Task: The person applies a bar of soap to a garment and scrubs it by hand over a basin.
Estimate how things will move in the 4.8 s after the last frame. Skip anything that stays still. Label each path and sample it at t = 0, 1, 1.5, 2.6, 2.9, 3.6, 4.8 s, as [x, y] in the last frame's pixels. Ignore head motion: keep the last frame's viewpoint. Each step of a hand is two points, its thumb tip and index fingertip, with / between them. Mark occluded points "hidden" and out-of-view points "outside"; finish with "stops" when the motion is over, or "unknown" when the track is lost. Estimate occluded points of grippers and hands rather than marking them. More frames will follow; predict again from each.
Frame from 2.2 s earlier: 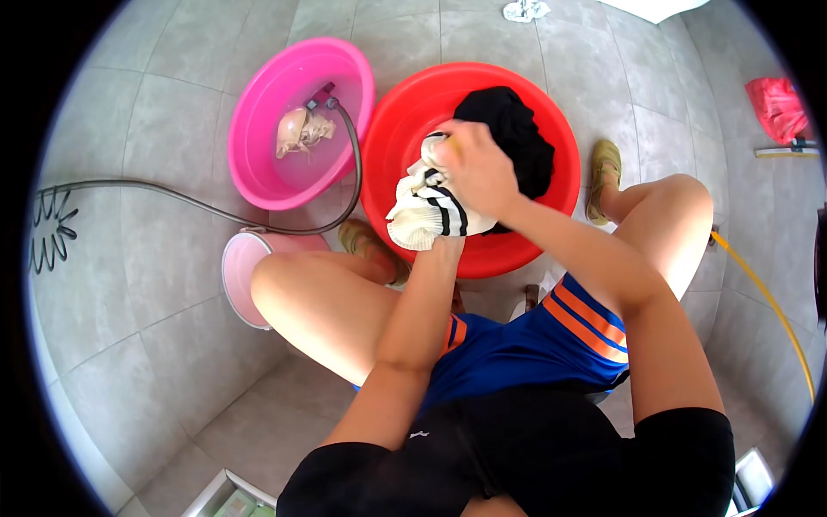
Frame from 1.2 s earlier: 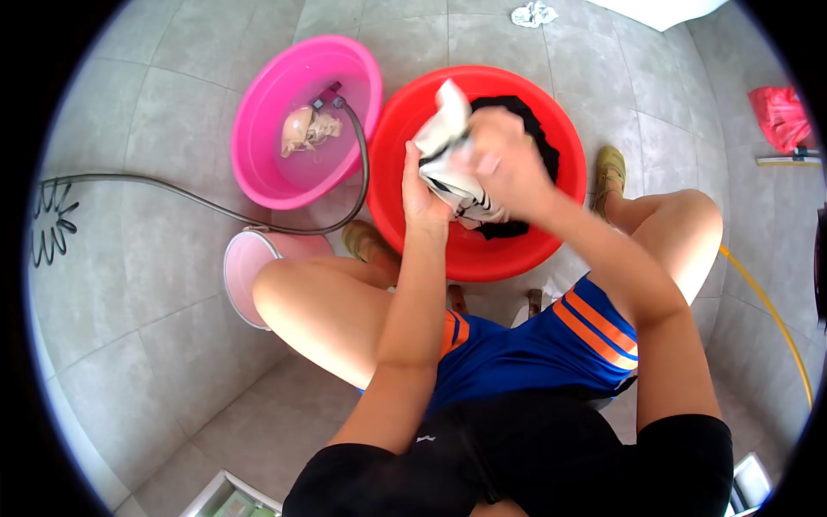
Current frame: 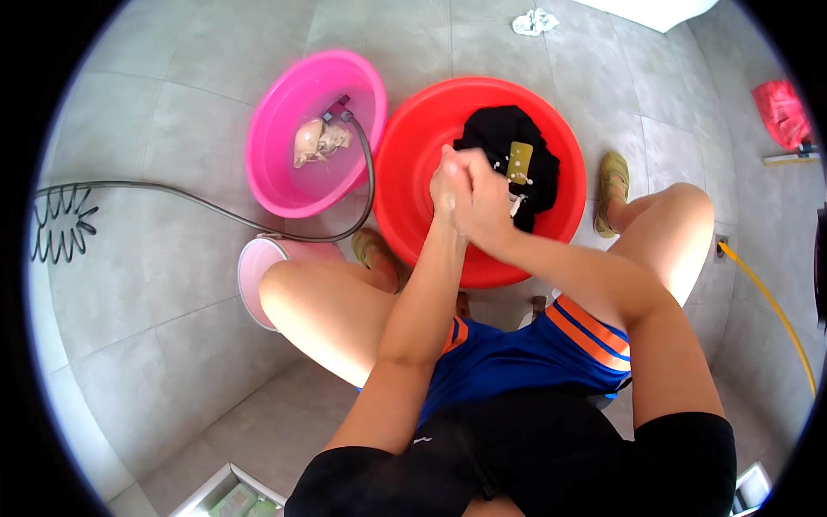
white garment with black stripes: [512, 203] [442, 202] [449, 203] [493, 204] [467, 199] [479, 209] [482, 211]
left hand: [448, 154]/[469, 162] [418, 166]/[429, 164] [426, 161]/[449, 161] [481, 179]/[474, 173] [434, 159]/[448, 165] [450, 168]/[471, 172] [458, 170]/[467, 165]
right hand: [460, 156]/[464, 155] [443, 212]/[439, 191] [437, 200]/[441, 198] [488, 111]/[491, 140] [492, 208]/[492, 194] [468, 166]/[485, 146] [468, 142]/[480, 157]

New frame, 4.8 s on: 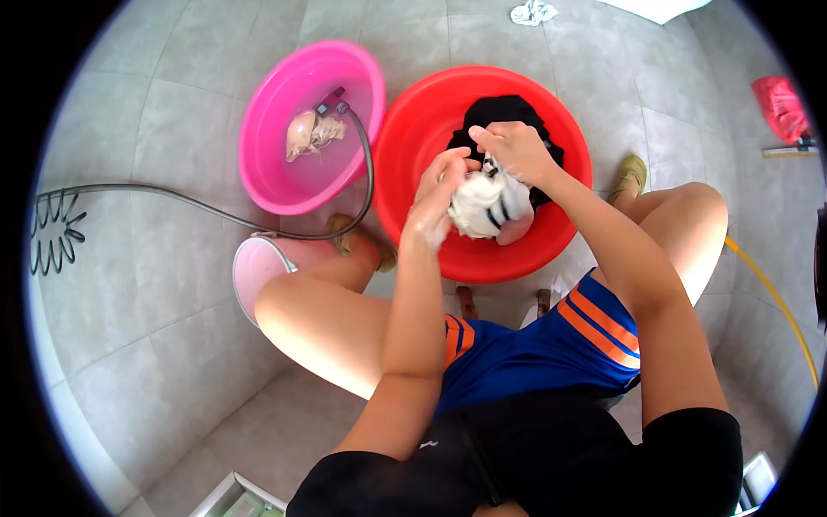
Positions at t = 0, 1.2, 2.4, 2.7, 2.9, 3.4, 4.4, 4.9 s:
white garment with black stripes: [490, 204] [475, 186] [497, 193] [510, 197] [491, 202] [465, 195] [494, 200] [491, 200]
left hand: [465, 162]/[473, 157] [424, 153]/[448, 150] [447, 165]/[462, 172] [448, 166]/[466, 172] [466, 150]/[483, 154] [421, 157]/[438, 160] [470, 153]/[491, 149] [455, 153]/[474, 155]
right hand: [475, 133]/[486, 148] [488, 167]/[477, 144] [445, 180]/[457, 188] [445, 179]/[453, 179] [471, 127]/[480, 143] [486, 200]/[480, 178] [476, 133]/[483, 153] [476, 120]/[483, 139]

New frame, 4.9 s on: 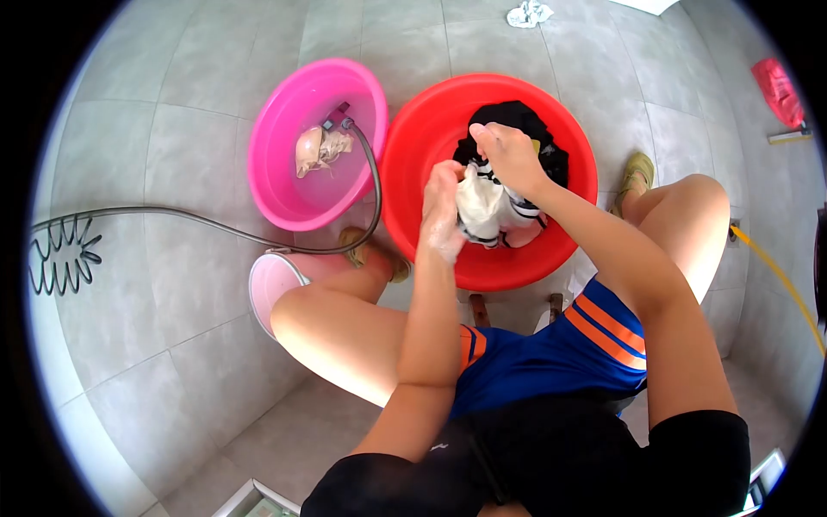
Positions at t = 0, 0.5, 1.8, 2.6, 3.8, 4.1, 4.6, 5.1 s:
white garment with black stripes: [495, 208] [474, 209] [511, 203] [502, 207] [497, 191] [484, 210] [485, 207] [461, 206]
left hand: [456, 165]/[476, 164] [403, 189]/[427, 167] [457, 168]/[476, 164] [488, 179]/[486, 186] [439, 166]/[462, 158] [453, 166]/[471, 172] [463, 169]/[459, 156] [369, 181]/[410, 165]
right hand: [474, 130]/[484, 148] [511, 192]/[504, 176] [464, 165]/[475, 178] [470, 115]/[478, 141] [438, 207]/[430, 186] [456, 160]/[471, 167] [456, 139]/[469, 142] [493, 199]/[489, 185]

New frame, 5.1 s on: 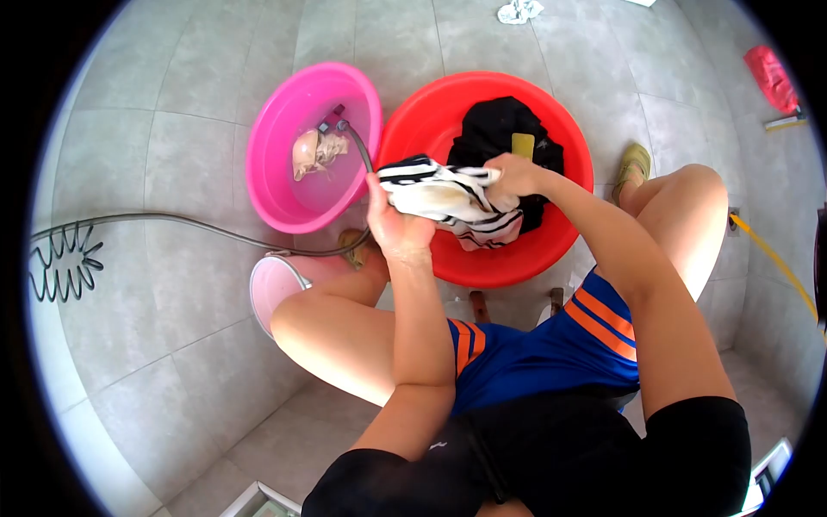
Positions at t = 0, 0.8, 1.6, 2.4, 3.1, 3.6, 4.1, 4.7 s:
white garment with black stripes: [455, 200] [487, 197] [483, 204] [457, 192] [454, 205] [477, 194] [460, 201] [427, 232]
left hand: [362, 178]/[401, 161] [409, 170]/[433, 178] [478, 176]/[475, 169] [429, 175]/[451, 169] [441, 162]/[456, 173] [483, 174]/[481, 169] [404, 161]/[418, 165] [442, 159]/[466, 170]
right hand: [487, 194]/[483, 180] [431, 208]/[429, 201] [444, 122]/[453, 135] [430, 228]/[434, 198] [443, 164]/[458, 171] [484, 106]/[483, 109] [470, 180]/[473, 171] [439, 164]/[457, 178]

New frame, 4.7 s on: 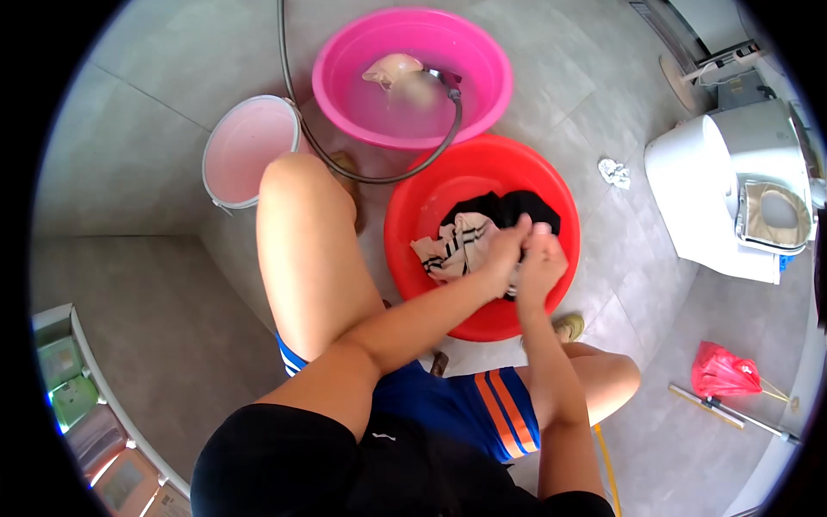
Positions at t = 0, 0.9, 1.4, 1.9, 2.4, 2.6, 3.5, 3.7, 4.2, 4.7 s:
white garment with black stripes: [460, 248] [508, 272] [496, 258] [505, 257] [479, 239] [475, 253] [467, 253] [469, 254] [509, 259] [494, 232]
left hand: [522, 218]/[526, 241] [520, 277]/[516, 246] [517, 227]/[513, 219] [511, 232]/[528, 225] [495, 213]/[504, 218] [522, 229]/[535, 244] [526, 234]/[523, 250] [528, 233]/[529, 247] [544, 268]/[536, 236] [512, 186]/[513, 195]
right hand: [537, 228]/[531, 246] [555, 229]/[550, 236] [522, 273]/[527, 262] [522, 255]/[530, 220] [483, 251]/[497, 248] [547, 232]/[558, 223] [541, 251]/[524, 262] [550, 246]/[530, 261] [577, 224]/[545, 222] [500, 263]/[500, 240]

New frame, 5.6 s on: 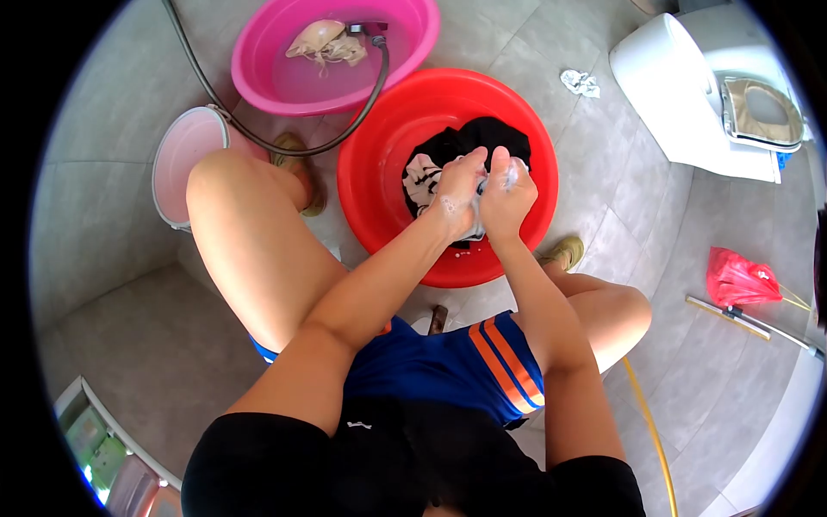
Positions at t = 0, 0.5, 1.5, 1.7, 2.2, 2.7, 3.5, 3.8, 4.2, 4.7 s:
white garment with black stripes: [437, 189] [433, 187] [458, 176] [456, 179] [439, 191] [441, 196] [477, 194] [458, 168] [457, 180] [438, 182]
left hand: [477, 145]/[481, 162] [474, 161]/[472, 161] [459, 107]/[464, 128] [434, 113]/[447, 133] [461, 144]/[479, 165] [471, 154]/[486, 172] [480, 193]/[476, 178] [443, 115]/[468, 126] [462, 143]/[473, 152] [482, 156]/[486, 172]
right hand: [494, 154]/[489, 176] [501, 159]/[487, 175] [479, 197]/[476, 182] [491, 189]/[495, 156] [469, 172]/[478, 167] [500, 152]/[492, 168] [515, 148]/[515, 145] [477, 192]/[481, 179] [454, 193]/[467, 175] [479, 159]/[483, 178]

